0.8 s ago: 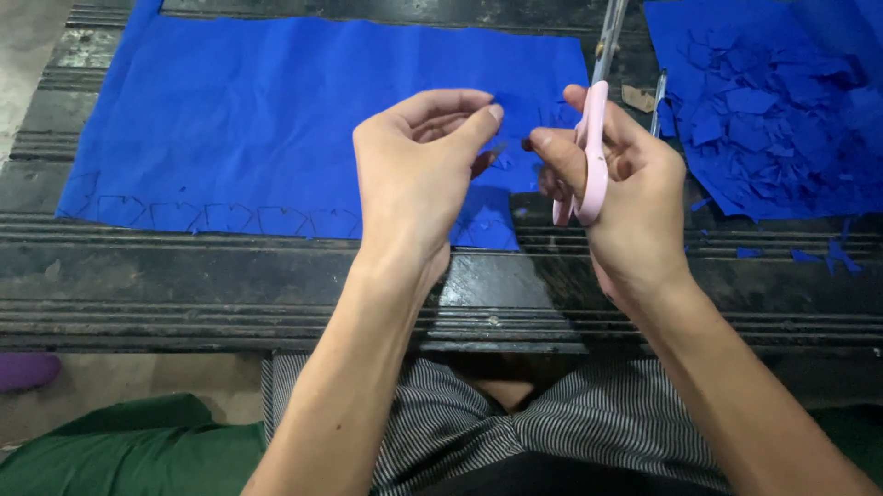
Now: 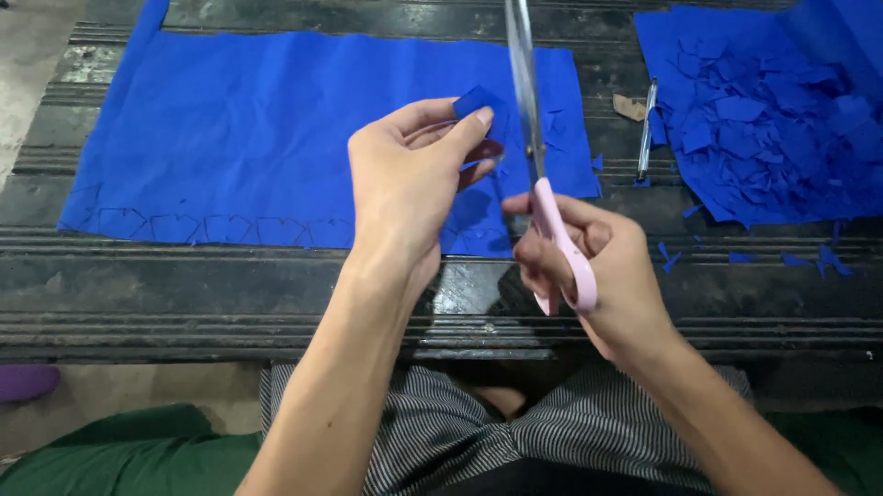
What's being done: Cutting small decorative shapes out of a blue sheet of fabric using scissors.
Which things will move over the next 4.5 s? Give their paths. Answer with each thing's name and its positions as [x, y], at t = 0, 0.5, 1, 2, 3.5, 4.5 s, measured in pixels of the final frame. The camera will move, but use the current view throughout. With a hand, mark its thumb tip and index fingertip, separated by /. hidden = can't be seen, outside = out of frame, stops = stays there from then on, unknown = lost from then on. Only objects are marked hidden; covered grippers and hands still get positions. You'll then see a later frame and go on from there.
pink-handled scissors: [539, 179] [526, 204] [522, 208] [524, 208] [623, 138] [584, 174]
small blue fabric cutout: [480, 110] [480, 95] [479, 97] [482, 99] hidden [636, 131]
left hand: [490, 110]/[480, 112] [490, 97]/[460, 100] [487, 96]/[460, 101] [493, 101]/[465, 105] [497, 184]/[496, 180] [462, 214]/[452, 175]
right hand: [514, 244]/[507, 207] [542, 260]/[485, 226] [543, 263]/[483, 230] [539, 261]/[495, 249] [573, 181]/[592, 157] [546, 213]/[554, 197]

